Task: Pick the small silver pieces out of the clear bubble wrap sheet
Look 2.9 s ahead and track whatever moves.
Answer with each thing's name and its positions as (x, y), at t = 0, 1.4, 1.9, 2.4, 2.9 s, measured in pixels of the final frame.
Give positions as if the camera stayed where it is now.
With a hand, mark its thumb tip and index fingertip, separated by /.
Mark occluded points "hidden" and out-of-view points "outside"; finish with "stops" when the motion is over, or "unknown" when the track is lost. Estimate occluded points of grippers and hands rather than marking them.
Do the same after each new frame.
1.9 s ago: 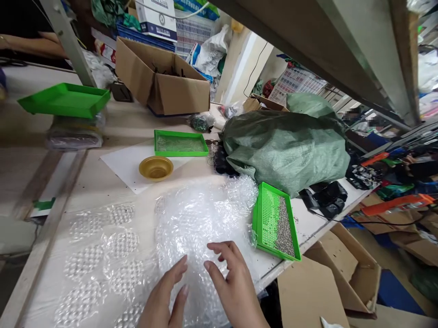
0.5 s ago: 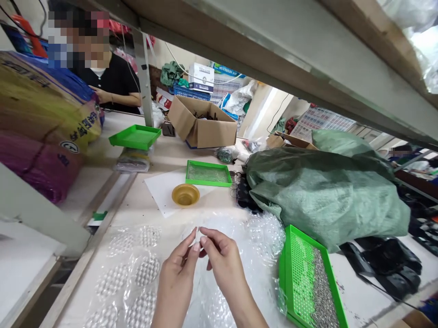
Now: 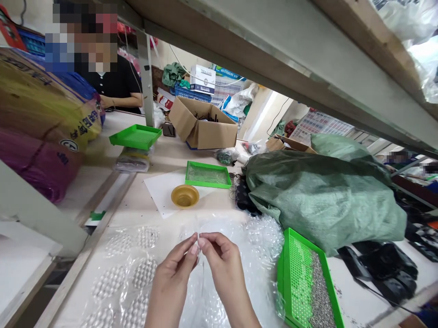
clear bubble-textured plastic sheet: (201, 287) (206, 289) (198, 291) (191, 297) (192, 295)
left hand: (197, 243)/(197, 235) (202, 256)/(199, 245) (192, 249)/(193, 249) (193, 245)/(194, 258) (181, 256)/(183, 261)
right hand: (201, 239)/(198, 239) (205, 241)/(203, 251) (203, 242)/(203, 252) (199, 256)/(193, 261) (207, 253)/(203, 266)

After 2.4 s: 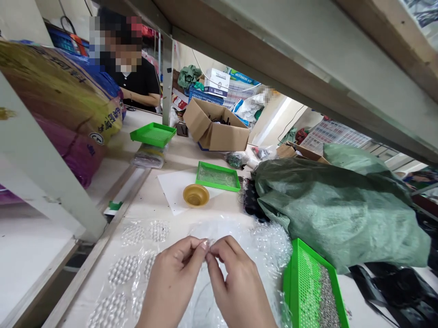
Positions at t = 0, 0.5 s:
left hand: (208, 243)/(207, 256) (196, 252)/(196, 258)
right hand: (214, 255)/(208, 258) (220, 253)/(216, 264)

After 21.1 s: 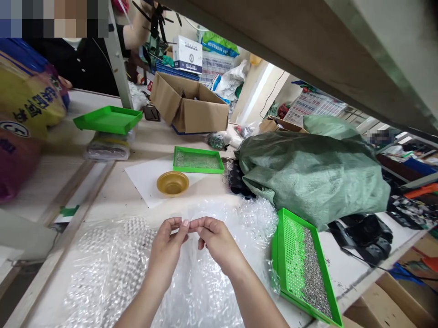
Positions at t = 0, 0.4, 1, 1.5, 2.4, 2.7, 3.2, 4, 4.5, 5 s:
clear bubble-textured plastic sheet: (197, 278) (197, 278) (200, 277) (201, 278) (202, 275) (203, 275) (204, 275) (201, 283) (201, 286) (202, 287)
left hand: (189, 217)/(183, 221) (190, 227)/(184, 220) (187, 231)/(189, 216) (184, 235)/(191, 221) (182, 234)/(192, 227) (181, 235)/(193, 225) (181, 235)/(192, 231) (178, 240)/(190, 235) (183, 240)/(182, 214) (182, 240)/(188, 213)
right hand: (199, 228)/(190, 226) (182, 218)/(186, 220) (192, 216)/(185, 220) (194, 221)/(187, 227) (191, 227)/(185, 228) (191, 228)/(185, 228) (192, 231)/(185, 231) (193, 237)/(186, 235) (197, 239)/(190, 245) (198, 239)/(191, 243)

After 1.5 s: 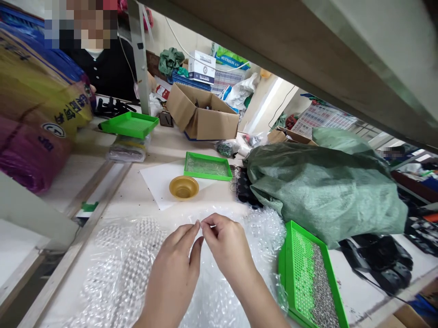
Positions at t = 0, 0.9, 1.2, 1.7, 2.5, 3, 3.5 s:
clear bubble-textured plastic sheet: (209, 284) (209, 281) (210, 281) (211, 282) (208, 289) (208, 292) (210, 294)
left hand: (197, 238)/(203, 226) (195, 238)/(203, 231) (193, 238)/(204, 230) (194, 238)/(203, 235) (191, 243)/(201, 239) (195, 244)/(195, 218) (194, 244)/(201, 217)
right hand: (206, 225)/(199, 231) (204, 231)/(197, 231) (204, 232)/(197, 232) (204, 235)/(197, 235) (204, 241)/(197, 239) (208, 244)/(200, 249) (209, 244)/(203, 247)

